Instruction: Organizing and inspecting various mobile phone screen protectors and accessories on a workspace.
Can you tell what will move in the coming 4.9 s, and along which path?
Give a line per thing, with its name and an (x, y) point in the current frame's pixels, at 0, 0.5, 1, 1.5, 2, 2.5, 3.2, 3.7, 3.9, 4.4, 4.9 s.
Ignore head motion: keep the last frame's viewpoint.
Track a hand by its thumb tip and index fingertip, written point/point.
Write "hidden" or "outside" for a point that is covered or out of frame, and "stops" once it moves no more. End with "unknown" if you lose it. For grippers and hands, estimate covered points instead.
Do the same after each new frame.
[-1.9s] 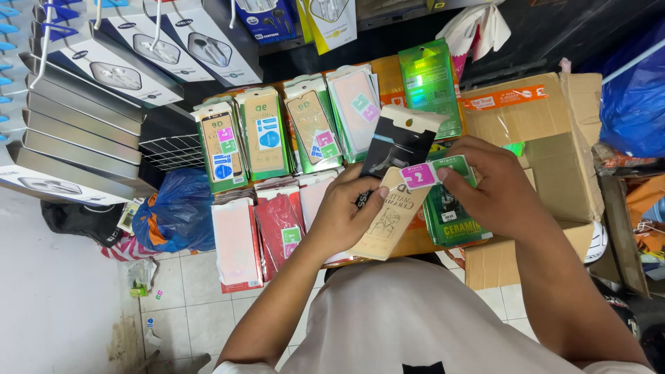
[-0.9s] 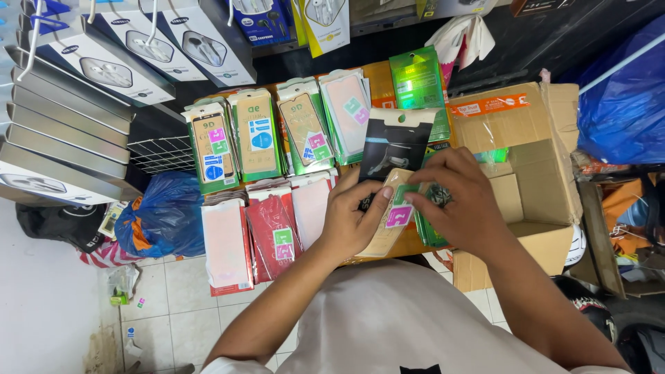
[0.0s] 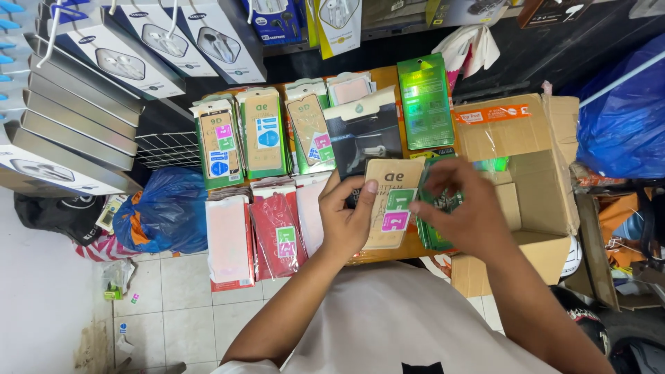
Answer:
black glass screen protector package: (367, 143) (364, 159) (370, 174) (382, 185) (387, 191) (394, 193) (394, 187) (393, 193) (392, 192) (391, 193) (381, 213)
tan 9D screen protector: (391, 203) (403, 186) (413, 173) (469, 117) (457, 130) (429, 150) (429, 165) hidden hidden hidden hidden
pink and green wipe sachets: (398, 211) (417, 190) (423, 178) (467, 135) (454, 148) (425, 169) hidden hidden hidden hidden hidden
left hand: (376, 181)/(375, 180) (377, 190)/(332, 146) (372, 195)/(370, 180) (397, 228)/(357, 162) (392, 222)/(362, 166) (397, 219)/(369, 166) (400, 213)/(366, 159) (395, 224)/(370, 166) (396, 226)/(370, 168) (393, 225)/(369, 165) (381, 181)/(384, 167)
right hand: (414, 205)/(432, 175) (423, 184)/(428, 181) (431, 173)/(437, 171) (480, 132)/(491, 135) (463, 149)/(473, 150) (446, 165)/(470, 143) (435, 170)/(449, 153) (413, 180)/(417, 159) (414, 180)/(417, 161) (417, 181)/(410, 169) (411, 184)/(409, 164)

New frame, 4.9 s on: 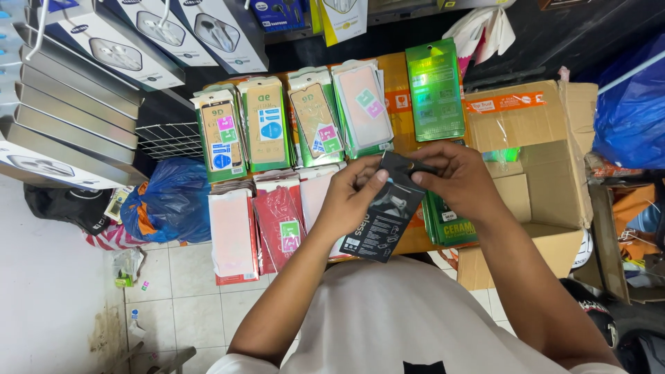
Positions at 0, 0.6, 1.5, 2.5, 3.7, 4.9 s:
black glass screen protector package: (384, 208) (376, 185) (385, 158) outside outside outside
green ceramic screen protector package: (451, 215) (451, 215) (451, 215) (451, 215) (451, 215) (478, 154)
left hand: (384, 175)/(389, 161) (356, 144)/(367, 147) (377, 173)/(378, 169) (370, 204)/(368, 189) (387, 215)/(385, 201) (443, 220)/(406, 147)
right hand: (415, 178)/(414, 157) (404, 183)/(402, 162) (406, 179)/(406, 164) outside (436, 79)/(455, 78) (434, 204)/(440, 187)

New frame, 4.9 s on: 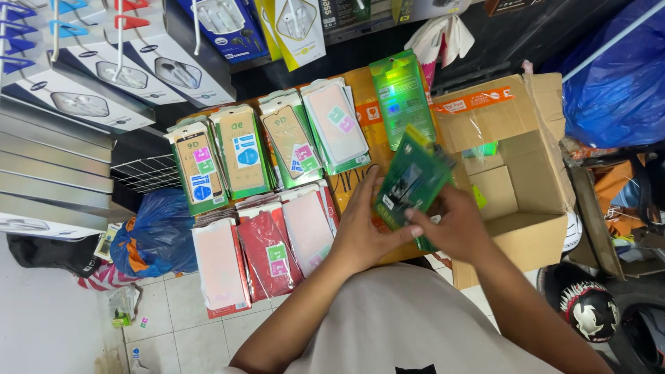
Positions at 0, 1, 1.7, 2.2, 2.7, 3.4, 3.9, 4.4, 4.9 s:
green ceramic screen protector package: (414, 185) (361, 200) (364, 205) (364, 210) (364, 209) (320, 201) (309, 215) (305, 210) (332, 200)
tan 9D matte ceramic screen protector: hidden hidden (379, 207) (368, 223) (368, 224) (401, 177) (391, 162) hidden hidden
left hand: (419, 230)/(374, 165) (373, 224)/(350, 171) (375, 223)/(353, 180) (382, 217)/(347, 187) (387, 218)/(348, 188) (335, 225)/(317, 173) (320, 240)/(310, 176) (325, 213)/(331, 191) (344, 252)/(340, 157)
right hand: (412, 214)/(416, 196) (392, 209)/(392, 180) (418, 208)/(408, 208) (400, 236)/(395, 228) (399, 236)/(396, 230) (449, 166)/(449, 167) (416, 186)/(409, 173) (367, 193)/(361, 194) (374, 186)/(359, 182)

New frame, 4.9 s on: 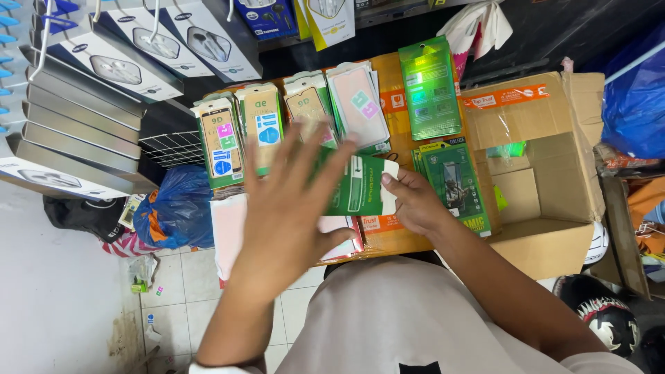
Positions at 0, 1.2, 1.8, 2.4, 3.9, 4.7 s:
green ceramic screen protector package: (343, 187) (347, 200) (346, 219) (346, 173) (357, 208) (301, 181)
tan 9D matte ceramic screen protector: hidden (312, 187) (303, 187) (294, 187) (329, 159) (358, 164)
left hand: (350, 237)/(352, 138) (362, 237)/(345, 168) (369, 255)/(345, 177) (365, 218)/(344, 164) (394, 226)/(371, 169) (242, 155)/(317, 134)
right hand: (386, 177)/(372, 172) (372, 198)/(358, 189) (379, 184)/(352, 185) (376, 183)/(363, 184) (399, 158)/(360, 169) (401, 167)/(376, 175)

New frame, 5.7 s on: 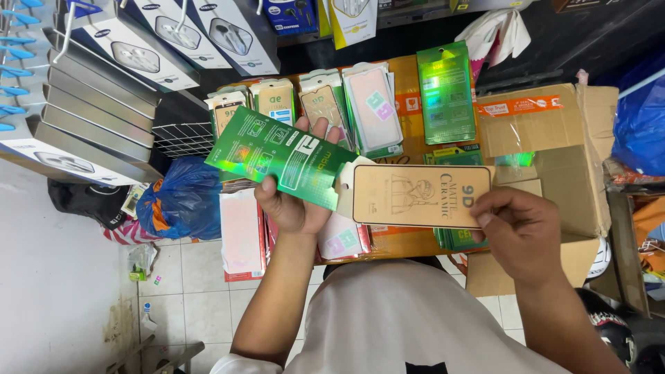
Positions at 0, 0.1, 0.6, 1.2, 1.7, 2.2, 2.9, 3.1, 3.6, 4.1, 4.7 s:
green ceramic screen protector package: (286, 159) (290, 159) (344, 164) (390, 193) (389, 205) (381, 135) (370, 118) (370, 114) stops
tan 9D matte ceramic screen protector: (422, 196) (421, 197) (443, 162) (391, 193) (385, 205) (378, 144) (367, 121) (368, 116) stops
green ceramic screen protector package: (458, 192) (458, 192) (458, 192) (458, 192) (458, 192) (458, 192) (458, 192) (458, 192) (458, 192) (471, 189) (482, 183)
left hand: (267, 179)/(302, 119) (273, 181)/(306, 120) (346, 176)/(335, 157) (384, 199)/(384, 160) (379, 213)/(385, 171) (370, 175)/(362, 157) (361, 131)/(356, 131) (360, 125)/(351, 127) (361, 126)/(345, 112) (363, 124)/(351, 96) (392, 140)/(377, 116)
right hand: (487, 214)/(479, 209) (485, 216)/(477, 211) (494, 184)/(523, 135) (423, 172)/(429, 153) (428, 182)/(425, 169) (411, 178)/(410, 162) (450, 178)/(462, 155) (474, 172)/(483, 156) (475, 195)/(498, 170) (473, 194)/(484, 187) (501, 183)/(497, 179)

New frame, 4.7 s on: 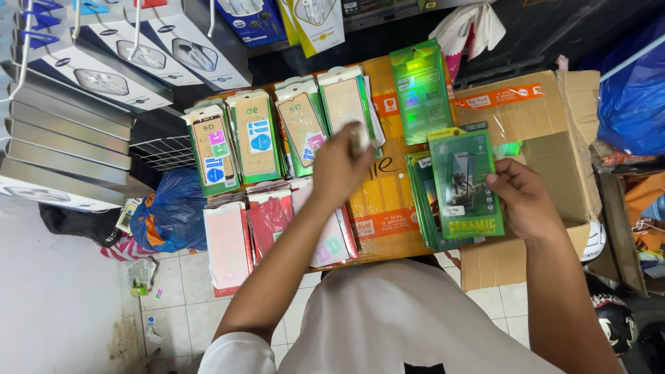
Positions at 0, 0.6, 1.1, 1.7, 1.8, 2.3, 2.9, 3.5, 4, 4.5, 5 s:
green ceramic screen protector package: (465, 184) (399, 217) (367, 217) (356, 221) (356, 222) (348, 222) (349, 222) (336, 214) (329, 225) (337, 229) (312, 224)
tan black-edged 9D screen protector: hidden hidden hidden hidden hidden (375, 209) (390, 208) (394, 191) (523, 236) (502, 193) (394, 172)
left hand: (375, 145)/(359, 122) (367, 230)/(416, 228) (390, 254)/(356, 179) (373, 240)/(357, 188) (372, 242)/(356, 187) (372, 235)/(344, 184) (371, 227)/(350, 189) (361, 223)/(333, 181) (365, 220)/(311, 189) (366, 223)/(315, 191) (341, 246)/(327, 176)
right hand: (489, 179)/(484, 175) (447, 189)/(452, 164) (402, 205)/(398, 190) (402, 224)/(400, 182) (410, 221)/(406, 183) (411, 225)/(407, 214) (393, 224)/(390, 212) (417, 197)/(429, 177) (566, 249)/(565, 244) (554, 213)/(569, 185) (406, 181)/(404, 169)

